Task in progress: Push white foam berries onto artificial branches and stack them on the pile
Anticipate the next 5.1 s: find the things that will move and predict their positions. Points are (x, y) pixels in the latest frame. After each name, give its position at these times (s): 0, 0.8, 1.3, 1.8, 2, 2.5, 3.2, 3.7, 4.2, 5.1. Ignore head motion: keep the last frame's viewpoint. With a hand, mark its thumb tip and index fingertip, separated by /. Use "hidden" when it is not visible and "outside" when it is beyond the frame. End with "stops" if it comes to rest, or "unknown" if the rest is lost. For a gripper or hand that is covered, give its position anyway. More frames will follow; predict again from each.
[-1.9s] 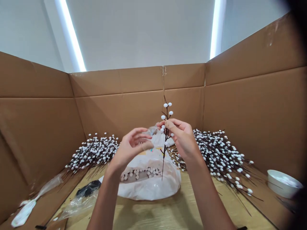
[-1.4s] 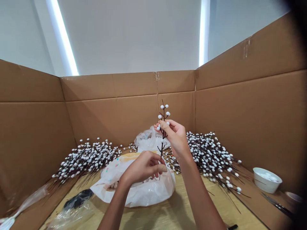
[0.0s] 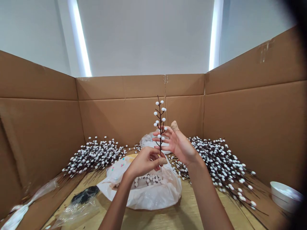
brown artificial branch with white berries: (160, 131) (160, 131) (160, 132) (160, 132) (159, 132) (160, 128) (172, 166) (169, 171) (172, 174) (155, 172)
short black glue applicator stick: hidden hidden hidden hidden hidden hidden outside outside outside (177, 163)
left hand: (167, 161)/(167, 163) (167, 162)/(166, 164) (166, 163)/(166, 164) (167, 163)/(166, 164) (166, 162)/(165, 166) (166, 162)/(165, 163) (183, 208)/(182, 215) (182, 214)/(182, 220) (182, 217)/(181, 225) (169, 207)/(171, 211)
right hand: (172, 120)/(158, 128) (167, 124)/(155, 130) (165, 126)/(154, 133) (163, 128)/(154, 136) (161, 128)/(151, 136) unknown

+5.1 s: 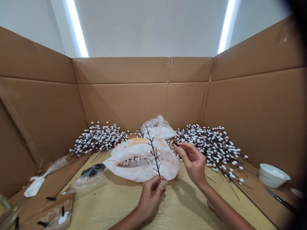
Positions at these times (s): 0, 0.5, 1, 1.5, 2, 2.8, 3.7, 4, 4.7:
brown artificial branch with white berries: (154, 153) (156, 154) (157, 154) (159, 154) (159, 153) (159, 153) (166, 156) (168, 156) (169, 157)
short black glue applicator stick: (177, 144) (178, 151) (170, 164) (168, 165) (169, 164) (168, 165) (179, 151) stops
left hand: (167, 181)/(168, 184) (168, 182)/(168, 186) (169, 183)/(169, 187) (170, 184)/(170, 188) (170, 185)/(170, 188) (170, 184)/(170, 190) (172, 188)/(172, 194) (173, 191)/(175, 197) (172, 192)/(175, 196)
right hand: (179, 149)/(178, 145) (181, 156)/(179, 152) (176, 168)/(172, 166) (174, 167)/(170, 167) (175, 166)/(172, 165) (174, 167)/(171, 167) (185, 155)/(183, 150) stops

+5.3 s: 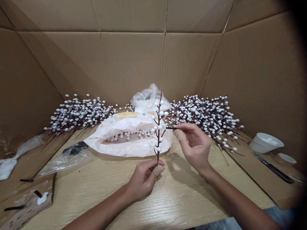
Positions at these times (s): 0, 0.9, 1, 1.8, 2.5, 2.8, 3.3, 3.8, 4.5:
brown artificial branch with white berries: (159, 131) (155, 132) (155, 132) (162, 137) stops
short black glue applicator stick: (171, 128) (170, 129) (170, 128) (189, 113) (185, 115) (183, 115) (183, 115) (184, 115) (181, 116)
right hand: (177, 133)/(176, 128) (178, 135)/(176, 130) (177, 135)/(177, 129) (194, 118)/(193, 114) (190, 121)/(190, 116) (188, 122)/(188, 117) stops

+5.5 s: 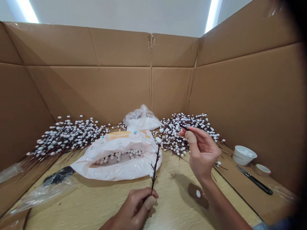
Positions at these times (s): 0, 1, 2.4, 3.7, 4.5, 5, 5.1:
brown artificial branch with white berries: (157, 158) (161, 159) (164, 162) stops
short black glue applicator stick: (185, 128) (185, 129) (192, 127) stops
left hand: (155, 199)/(158, 203) (154, 203)/(158, 203) (153, 206)/(158, 202) stops
right hand: (188, 133)/(189, 128) (188, 132)/(188, 128) (196, 129)/(196, 125) (200, 128)/(200, 125) stops

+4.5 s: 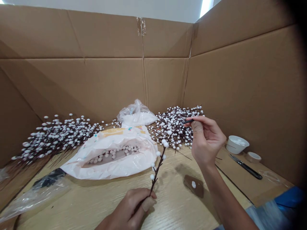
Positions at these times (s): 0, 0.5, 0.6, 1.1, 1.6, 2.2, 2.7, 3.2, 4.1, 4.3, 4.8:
brown artificial branch with white berries: (162, 158) (162, 158) (162, 158) (160, 157) (161, 158) (160, 157) (160, 158) (152, 155) (150, 152) (146, 148) (134, 157)
short black glue applicator stick: (189, 121) (188, 119) (187, 119) (187, 121) (187, 120) (184, 121) (189, 119) (201, 135) (204, 180) (205, 180) (207, 186)
left hand: (150, 201)/(156, 202) (151, 201)/(156, 201) (151, 201)/(156, 201) (150, 200)/(156, 200) (151, 201)/(156, 202) (150, 201)/(156, 202) (151, 201)/(156, 203) (150, 194)/(154, 195) (152, 193)/(154, 190) (150, 188)/(153, 188) (149, 200)/(151, 202)
right hand: (193, 121)/(193, 118) (193, 120)/(192, 118) (193, 120)/(192, 117) (192, 121)/(191, 118) (191, 121)/(191, 117) (190, 121)/(189, 118) (194, 120)/(194, 117) (203, 136)/(199, 134) (209, 177)/(203, 177) (211, 178)/(203, 179) (219, 184)/(211, 180)

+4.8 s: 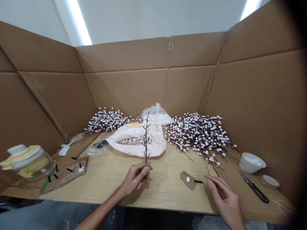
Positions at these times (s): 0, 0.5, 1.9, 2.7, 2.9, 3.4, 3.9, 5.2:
brown artificial branch with white berries: (146, 142) (137, 131) (170, 41) (160, 45) (155, 48) (148, 54) (148, 57) (130, 83)
white foam berry: hidden hidden hidden hidden hidden hidden (140, 136) (141, 104)
left hand: (149, 167)/(151, 171) (141, 166)/(147, 170) (137, 141)/(136, 138) (142, 139)/(142, 134) (144, 137)/(144, 134) (144, 136)/(144, 134) (138, 135)/(142, 134) (136, 109)/(139, 105)
right hand: (208, 182)/(203, 178) (147, 157)/(143, 150) (157, 105)/(158, 102) (159, 105)/(158, 104) (157, 106)/(156, 105) (154, 106)/(153, 106) (155, 106)/(156, 112) (146, 111)/(146, 117)

